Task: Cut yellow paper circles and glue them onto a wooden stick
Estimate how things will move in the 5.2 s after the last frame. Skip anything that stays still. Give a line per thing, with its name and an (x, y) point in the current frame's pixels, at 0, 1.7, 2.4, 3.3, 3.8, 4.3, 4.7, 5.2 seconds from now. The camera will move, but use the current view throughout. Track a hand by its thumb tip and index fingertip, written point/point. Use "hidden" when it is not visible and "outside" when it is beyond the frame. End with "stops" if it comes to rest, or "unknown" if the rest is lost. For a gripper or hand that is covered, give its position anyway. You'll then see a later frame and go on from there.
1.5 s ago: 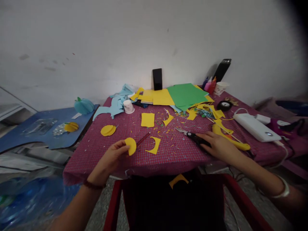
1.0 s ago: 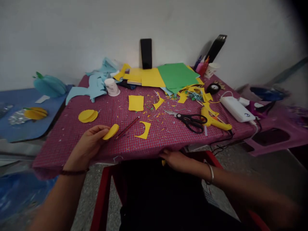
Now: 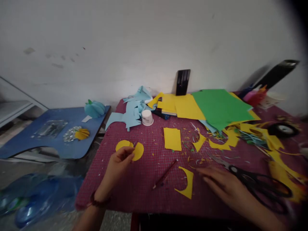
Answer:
folded yellow paper circle: (138, 151) (126, 147) (121, 146) stops
yellow paper square: (172, 139) (172, 139) (172, 139) (173, 138) (195, 152) (208, 184) (196, 172) (194, 176)
left hand: (135, 154)/(134, 149) (133, 148)/(133, 146) (173, 153)/(177, 141) (166, 139)/(171, 139) (182, 156)/(188, 150) (202, 175)/(199, 171) (208, 183)/(202, 177) (202, 190)/(200, 192)
right hand: (204, 177)/(194, 170) (223, 193)/(217, 189) (237, 203)/(228, 201) (184, 143)/(180, 129) (207, 152)/(196, 147) (221, 177)/(219, 172) (234, 172)/(216, 174) (202, 180)/(201, 179)

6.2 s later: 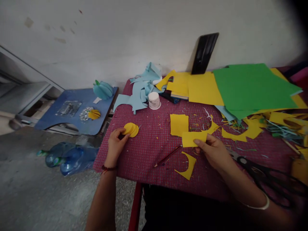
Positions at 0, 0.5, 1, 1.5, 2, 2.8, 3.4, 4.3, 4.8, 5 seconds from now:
folded yellow paper circle: (128, 129) (128, 129) (147, 144) (185, 172) (188, 190) (178, 170) (172, 158) (192, 154) stops
yellow paper square: (194, 139) (193, 140) (194, 140) (191, 148) (194, 150) (193, 151) (197, 148) (193, 148) stops
right hand: (195, 140)/(195, 139) (195, 141)/(195, 141) (196, 141)/(196, 140) (193, 150)/(192, 150) (200, 154)/(199, 152) (197, 156)/(198, 152) (201, 152)/(201, 150) (207, 154)/(202, 150) (200, 154)/(204, 157) (202, 153)/(206, 157)

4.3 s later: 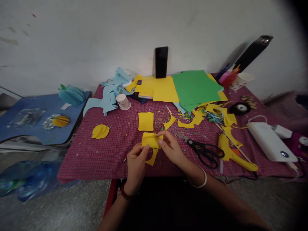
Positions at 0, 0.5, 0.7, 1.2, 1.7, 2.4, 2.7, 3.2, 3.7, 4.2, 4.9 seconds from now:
left hand: (149, 146)/(151, 147) (149, 147)/(147, 143) (148, 145)/(147, 144) (151, 147)/(154, 151) (151, 148)/(155, 151) (151, 146)/(156, 152) (148, 146)/(154, 152) (146, 147)/(151, 151) (146, 146)/(152, 152) (156, 148)/(155, 150) (154, 146)/(153, 144)
right hand: (159, 140)/(156, 138) (156, 142)/(159, 144) (157, 141)/(161, 143) (156, 143)/(160, 145) (156, 143)/(160, 145) (156, 143)/(160, 146) (155, 144)/(159, 146) (156, 142)/(159, 143) (156, 143)/(159, 140) (156, 143)/(158, 133) (154, 144)/(155, 137)

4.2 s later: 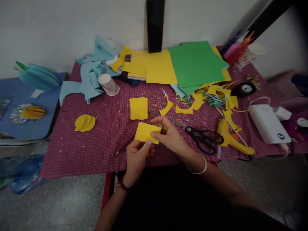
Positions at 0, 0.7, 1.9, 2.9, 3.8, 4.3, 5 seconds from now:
yellow paper square: (147, 133) (146, 133) (137, 130) (146, 134) (140, 133) (146, 135) (145, 134)
left hand: (151, 140)/(150, 141) (148, 138)/(148, 135) (145, 136)/(141, 136) (145, 140)/(144, 147) (146, 138)/(145, 142) (143, 139)/(145, 143) (142, 136)/(140, 149)
right hand: (151, 134)/(153, 123) (149, 136)/(150, 128) (147, 140)/(152, 142) (148, 136)/(153, 147) (159, 133)/(153, 148) (151, 142)/(153, 148) (151, 137)/(154, 147)

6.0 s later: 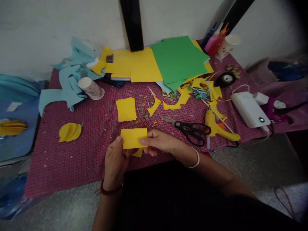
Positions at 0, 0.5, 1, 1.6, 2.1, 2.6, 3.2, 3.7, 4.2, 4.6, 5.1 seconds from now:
yellow paper square: (134, 138) (134, 139) (133, 138) (134, 137) (133, 137) (131, 137) (119, 124) (115, 121) (124, 121) (134, 120) (138, 119)
black-handled scissors: (187, 130) (187, 130) (187, 130) (187, 130) (187, 130) (187, 130) (186, 129) (169, 133) (157, 142) (162, 140) (163, 140)
right hand: (138, 142)/(146, 153) (139, 142)/(145, 154) (137, 144)/(144, 152) (136, 144)/(144, 152) (135, 144)/(143, 151) (136, 143)/(138, 147) (192, 134)/(186, 126) (185, 159)/(163, 125) (168, 160)/(151, 148) (170, 156)/(154, 143) (171, 156)/(154, 141)

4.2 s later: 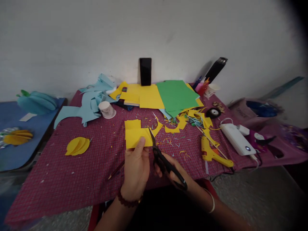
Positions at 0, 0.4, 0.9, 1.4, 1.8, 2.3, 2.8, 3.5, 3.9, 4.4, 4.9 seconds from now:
yellow paper square: (139, 138) (146, 138) (148, 138) (148, 136) (147, 136) (145, 137) (146, 136) (149, 134) (152, 135) (154, 142) (159, 148)
black-handled scissors: (162, 160) (166, 159) (168, 158) (167, 158) (168, 158) (168, 159) (169, 159) (174, 159) (176, 160) (180, 161) (180, 162)
left hand: (145, 137)/(141, 133) (151, 137)/(148, 134) (153, 136)/(150, 134) (154, 135)/(150, 132) (153, 136)/(148, 132) (154, 137)/(151, 138) (155, 137)/(153, 137) (157, 135)/(153, 135) (160, 137)/(156, 137) (160, 145)/(160, 142) (167, 151)/(166, 145)
right hand: (173, 176)/(155, 167) (173, 174)/(158, 162) (175, 173)/(159, 160) (175, 170)/(159, 163) (176, 171)/(158, 159) (170, 173)/(159, 155) (175, 172)/(161, 155) (182, 167)/(165, 158) (184, 170)/(167, 159) (191, 172)/(172, 163) (190, 173)/(175, 168)

